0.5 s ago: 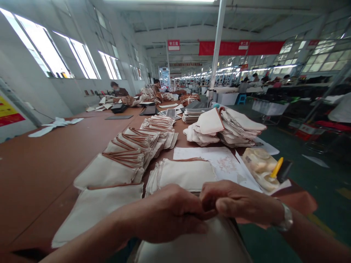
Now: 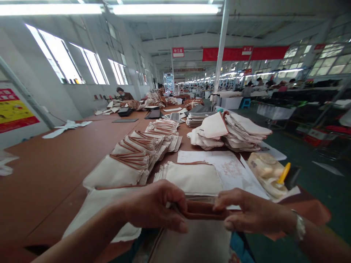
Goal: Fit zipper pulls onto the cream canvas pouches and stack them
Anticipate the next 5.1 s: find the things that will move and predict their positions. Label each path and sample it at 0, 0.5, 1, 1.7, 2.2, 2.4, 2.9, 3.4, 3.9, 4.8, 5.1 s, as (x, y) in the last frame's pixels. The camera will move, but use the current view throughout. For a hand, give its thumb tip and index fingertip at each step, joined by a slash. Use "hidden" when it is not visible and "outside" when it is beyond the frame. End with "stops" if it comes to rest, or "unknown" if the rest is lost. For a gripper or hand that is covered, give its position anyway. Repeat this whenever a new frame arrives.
cream canvas pouch with brown zipper: (195, 240) (196, 240) (199, 227) (200, 226) (203, 231) (204, 233) (207, 231) (206, 233) (211, 237) stops
left hand: (186, 234)/(182, 220) (197, 228)/(189, 222) (209, 206)/(202, 215) (205, 205)/(202, 213) (205, 213)/(200, 217) (197, 211)/(199, 219) (202, 212)/(202, 217) (208, 201)/(204, 223) (211, 219)/(204, 231) (196, 218)/(199, 219) (206, 220)/(204, 222)
right hand: (228, 224)/(224, 219) (210, 229)/(219, 234) (210, 211)/(208, 208) (207, 207)/(210, 210) (210, 210)/(212, 214) (209, 210)/(212, 214) (205, 212)/(211, 215) (216, 219)/(214, 227) (216, 209)/(225, 228) (212, 211)/(213, 226) (210, 219)/(215, 227)

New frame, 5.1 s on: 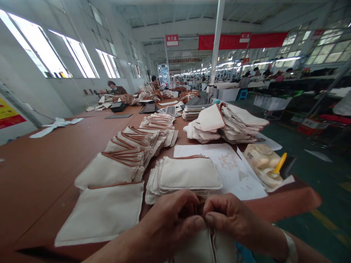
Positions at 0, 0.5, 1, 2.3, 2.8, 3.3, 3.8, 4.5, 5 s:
cream canvas pouch with brown zipper: (203, 242) (204, 220) (186, 138) (203, 119) stops
cream canvas pouch with brown zipper: (190, 173) (190, 173) (190, 173) (147, 136) (160, 187) (199, 217) (195, 231) (202, 240) (204, 245)
left hand: (200, 222)/(198, 224) (194, 193)/(189, 208) (175, 189)/(179, 182) (136, 149)/(140, 159) (135, 183)/(145, 178) (189, 216)/(193, 203) (196, 210)/(198, 210) (205, 227)/(203, 230) (194, 223)/(200, 228)
right hand: (205, 220)/(210, 228) (215, 201)/(203, 175) (205, 121)/(204, 124) (186, 184)/(183, 173) (189, 164)/(179, 175) (199, 196)/(195, 186) (202, 215)/(203, 212) (205, 212)/(211, 228) (200, 224)/(210, 220)

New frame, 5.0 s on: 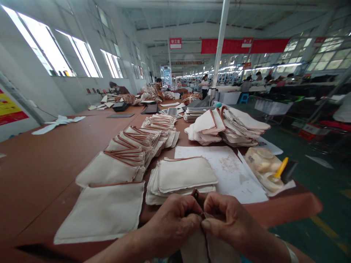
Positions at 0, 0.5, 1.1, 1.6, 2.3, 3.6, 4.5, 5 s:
cream canvas pouch with brown zipper: (208, 245) (210, 244) (211, 249) (210, 248) (213, 249) (211, 256) (213, 260) (209, 254)
left hand: (196, 223)/(202, 229) (191, 215)/(193, 221) (197, 219)/(200, 222) (202, 216)/(198, 217) (195, 222)/(198, 223) (207, 242)/(208, 244) (213, 232)/(204, 244) (199, 215)/(201, 236)
right hand: (203, 224)/(213, 221) (208, 220)/(214, 224) (207, 220)/(209, 226) (210, 219)/(210, 226) (210, 221)/(212, 228) unknown

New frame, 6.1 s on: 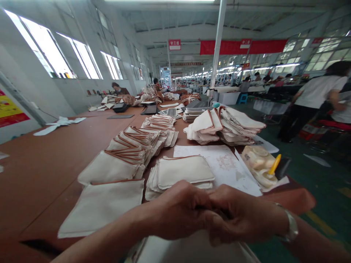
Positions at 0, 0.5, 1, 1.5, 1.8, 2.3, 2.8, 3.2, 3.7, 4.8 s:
cream canvas pouch with brown zipper: (195, 247) (195, 235) (198, 233) (202, 224) (201, 224) (200, 225) (202, 228) (202, 229) (204, 225) (202, 233)
left hand: (222, 222)/(200, 230) (207, 224)/(201, 222) (207, 222)/(199, 218) (204, 214)/(200, 216) (203, 206)/(199, 216) (202, 206)/(194, 217) (197, 213)/(196, 216) (196, 212)/(197, 213) (197, 210)/(201, 207) (192, 210)/(193, 217)

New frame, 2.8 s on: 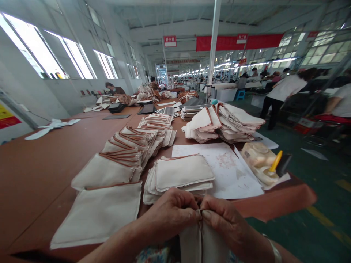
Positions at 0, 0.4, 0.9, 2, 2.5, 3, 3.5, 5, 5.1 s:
cream canvas pouch with brown zipper: (203, 239) (203, 239) (205, 236) (203, 243) (204, 242) (204, 243) (202, 248) (207, 248) (208, 249)
left hand: (197, 221)/(196, 225) (196, 220)/(197, 220) (197, 219)/(201, 215) (191, 217)/(193, 225) (194, 211)/(196, 219) (196, 211)/(194, 222) (204, 235)/(203, 242) (208, 227)/(200, 236) (208, 228)/(200, 237)
right hand: (203, 213)/(209, 226) (202, 212)/(209, 223) (204, 210)/(212, 219) (198, 216)/(204, 220) (202, 213)/(205, 216) (202, 217)/(206, 220) (202, 225)/(203, 228) (220, 228)/(220, 237) (219, 231)/(219, 237)

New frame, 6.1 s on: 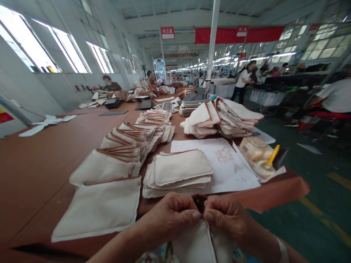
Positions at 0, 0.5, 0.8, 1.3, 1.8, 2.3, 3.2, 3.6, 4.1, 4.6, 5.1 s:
cream canvas pouch with brown zipper: (202, 240) (202, 242) (201, 245) (200, 246) (201, 248) (199, 244) (198, 245) (197, 247) (200, 246) (200, 245) (203, 245)
left hand: (203, 216)/(192, 226) (202, 210)/(197, 223) (205, 219)/(195, 234) (204, 232)/(194, 235) (202, 227)/(195, 239) (202, 225)/(196, 231) (197, 230)/(198, 234) (199, 230)/(199, 233) (202, 229)/(202, 235) stops
right hand: (205, 216)/(214, 227) (201, 219)/(211, 231) (200, 221)/(211, 233) (198, 219)/(211, 234) (196, 218)/(206, 224) (204, 210)/(204, 215) (210, 224)/(202, 227) (213, 226)/(203, 226) (216, 219)/(209, 225) (221, 226)/(215, 232) (216, 219)/(209, 215)

